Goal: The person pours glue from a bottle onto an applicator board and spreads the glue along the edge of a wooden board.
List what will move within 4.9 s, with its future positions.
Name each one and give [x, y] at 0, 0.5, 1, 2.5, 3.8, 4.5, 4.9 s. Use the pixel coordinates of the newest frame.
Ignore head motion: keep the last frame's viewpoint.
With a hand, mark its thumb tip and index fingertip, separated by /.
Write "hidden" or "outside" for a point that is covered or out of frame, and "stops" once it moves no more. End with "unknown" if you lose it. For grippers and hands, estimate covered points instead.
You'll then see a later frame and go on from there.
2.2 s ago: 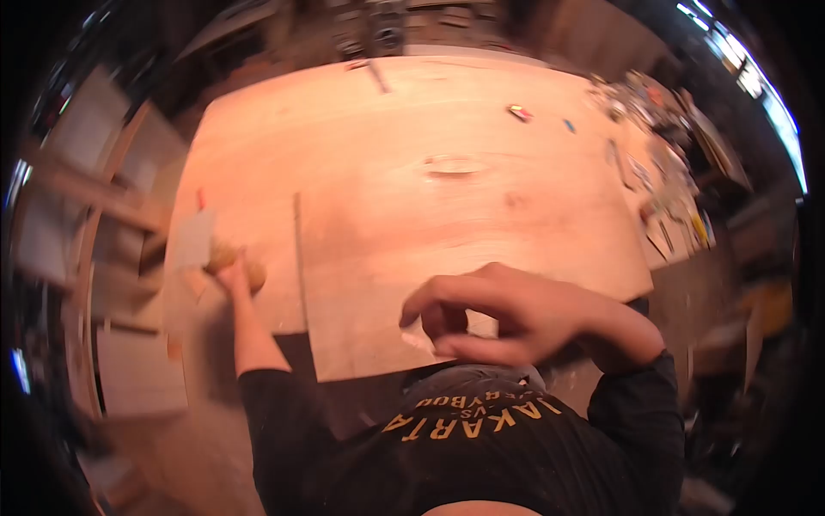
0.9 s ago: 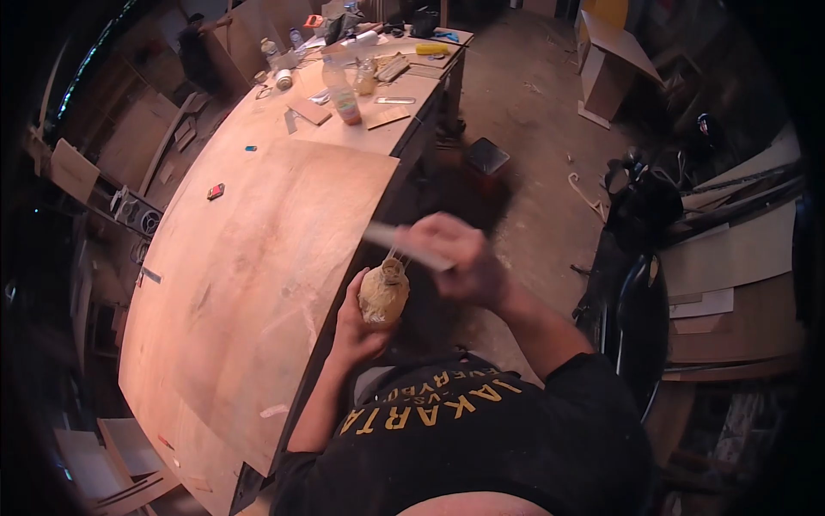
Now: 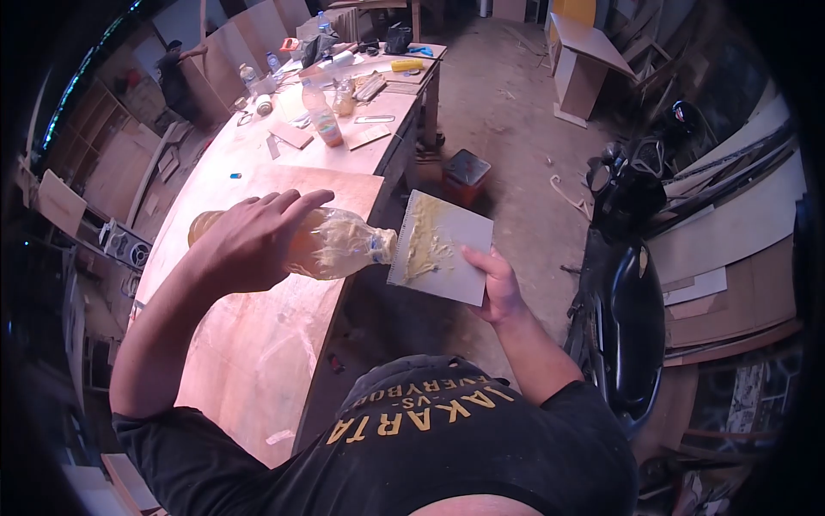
plastic bottle of yellow glue: [299, 243] [249, 254] [248, 251] [240, 295] [186, 489] [204, 508] [204, 498]
small white square applicator board: [441, 248] [413, 250] [413, 249] [398, 261] [260, 447] [247, 367] [350, 310]
left hand: [293, 258]/[326, 196] [263, 268]/[299, 212] [258, 267]/[297, 215] [272, 317]/[292, 251] [226, 458]/[188, 432] [197, 495]/[198, 508] [198, 487]/[199, 504]
right hand: [467, 248]/[449, 232] [439, 249]/[422, 233] [435, 250]/[419, 231] [421, 267]/[401, 249] [267, 445]/[250, 428] [258, 382]/[248, 357] [361, 324]/[360, 297]

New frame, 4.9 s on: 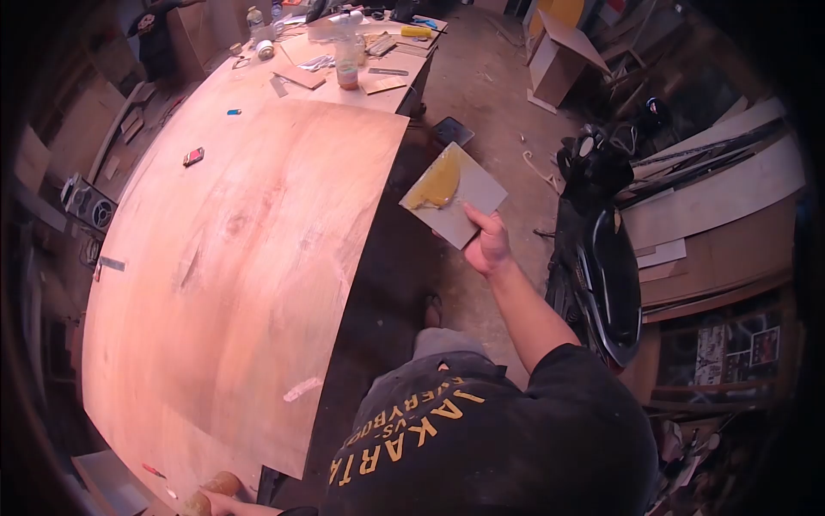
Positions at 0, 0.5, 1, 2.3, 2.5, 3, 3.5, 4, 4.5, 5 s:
small white square applicator board: [452, 195] [500, 156] [500, 164] [461, 144] [458, 145] [465, 146] [468, 144] [468, 143] [483, 154] [487, 153]
left hand: [198, 479]/[202, 503] [259, 315]/[237, 325] [411, 129]/[405, 112] [405, 134]/[402, 126] stops
right hand: [469, 204]/[460, 184] [511, 161]/[504, 151] [508, 167]/[503, 163] [468, 147]/[462, 144] [465, 148]/[459, 146] [471, 149]/[466, 147] [475, 147]/[469, 145] [475, 146]/[469, 144] [491, 157]/[485, 155] [496, 157]/[489, 154]

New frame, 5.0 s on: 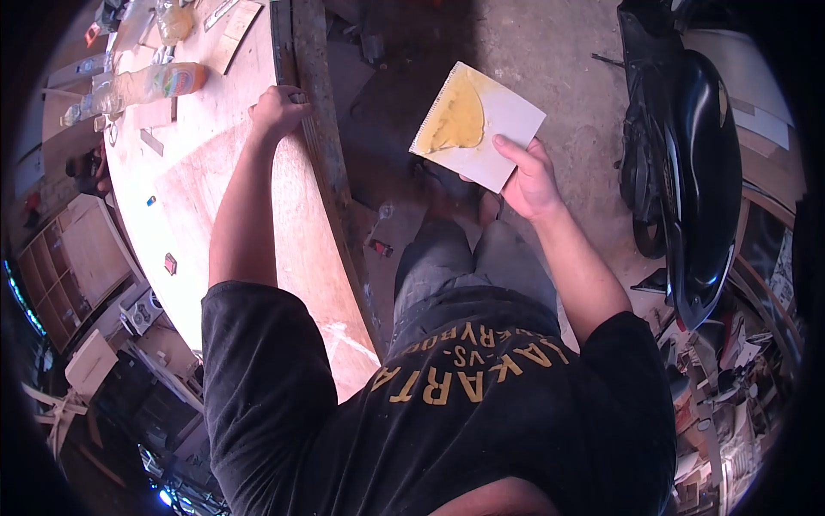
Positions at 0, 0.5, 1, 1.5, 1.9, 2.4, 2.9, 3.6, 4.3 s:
small white square applicator board: [477, 126] [472, 123] [466, 136] [406, 218] [354, 312] [370, 421] [371, 442] [373, 443] [379, 430]
left hand: [310, 108]/[300, 92] [309, 110]/[303, 95] [324, 180]/[285, 152] [393, 342]/[360, 336] [402, 383]/[368, 388] [417, 427]/[395, 436] stops
right hand: [499, 137]/[484, 117] [495, 134]/[479, 114] [491, 148]/[472, 126] [431, 223]/[407, 199] [367, 318]/[347, 303] [377, 427]/[364, 419] [378, 449]/[368, 439] [380, 451]/[369, 440] [385, 437]/[373, 423]

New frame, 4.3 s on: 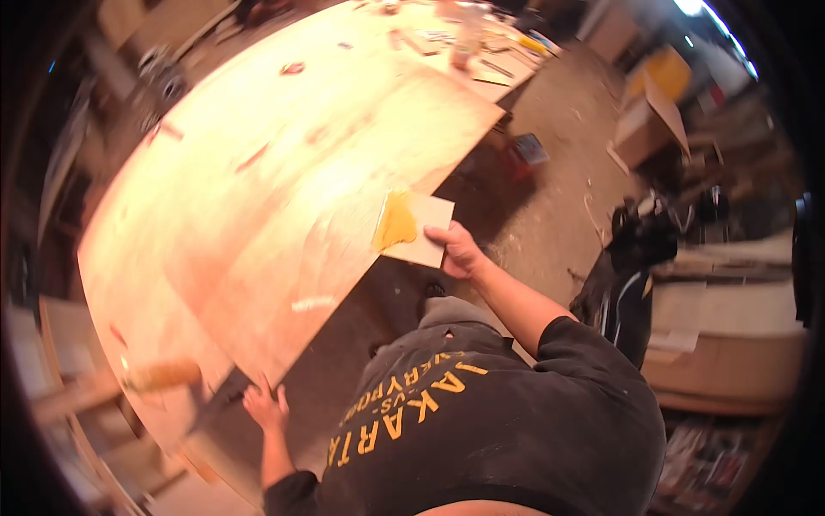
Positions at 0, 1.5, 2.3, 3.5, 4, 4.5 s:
small white square applicator board: [412, 228] [555, 159] [540, 158] [505, 133] [504, 114] [511, 134]
left hand: [279, 388]/[259, 372] [448, 174]/[444, 151] [495, 123]/[499, 106] [487, 107]/[493, 103] stops
right hand: [428, 227]/[415, 218] [563, 165]/[557, 160] [547, 162]/[541, 159] [509, 131]/[505, 135] [499, 116]/[499, 120] [514, 135]/[512, 136]

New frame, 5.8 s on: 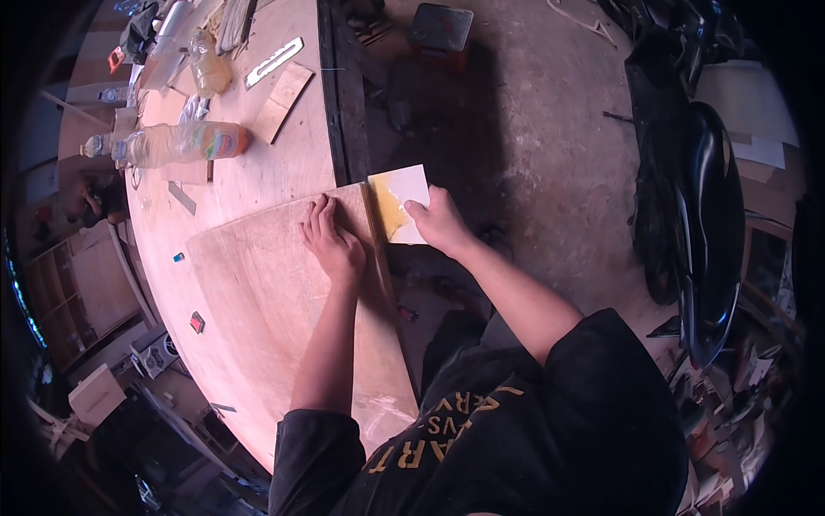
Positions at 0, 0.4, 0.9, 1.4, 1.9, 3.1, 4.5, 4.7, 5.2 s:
small white square applicator board: [400, 204] [393, 204] [390, 201] [385, 206] [387, 194] [465, 153] [499, 316] [468, 285] [437, 250]
left hand: [334, 225]/[333, 200] [335, 224]/[333, 199] [335, 223]/[333, 200] [335, 223]/[333, 200] [335, 223]/[334, 200] [334, 226]/[334, 199] [379, 300]/[353, 276] [400, 319]/[351, 285] [405, 318]/[358, 283]
right hand: [408, 202]/[407, 200] [399, 202]/[403, 201] [398, 200]/[402, 199] [390, 205]/[394, 204] [392, 192]/[398, 193] [483, 161]/[463, 139] [516, 327]/[496, 304] [483, 300]/[464, 274] [432, 264]/[423, 253]

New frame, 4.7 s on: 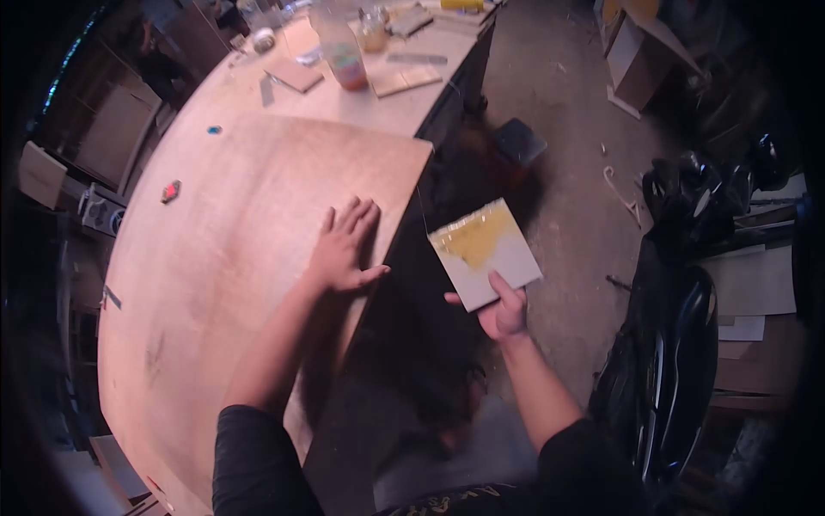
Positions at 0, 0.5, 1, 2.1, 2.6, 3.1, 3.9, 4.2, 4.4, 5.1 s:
small white square applicator board: [485, 254] [456, 237] [407, 232] [413, 243] [414, 237] [417, 237] [415, 236] [421, 243] [435, 249] [455, 265]
left hand: [387, 273]/[372, 206] [392, 277]/[378, 209] [386, 249]/[378, 213] [373, 243]/[375, 211] [375, 242]/[376, 209] [387, 258]/[376, 211] [393, 262]/[378, 211] [389, 259]/[377, 209] [390, 258]/[376, 209] [369, 274]/[349, 262]
right hand: [493, 273]/[484, 246] [442, 251]/[444, 230] [402, 247]/[404, 233] [410, 255]/[411, 243] [414, 249]/[412, 237] [418, 249]/[417, 236] [414, 249]/[413, 238] [424, 255]/[419, 244] [444, 253]/[441, 244] [453, 276]/[451, 260]

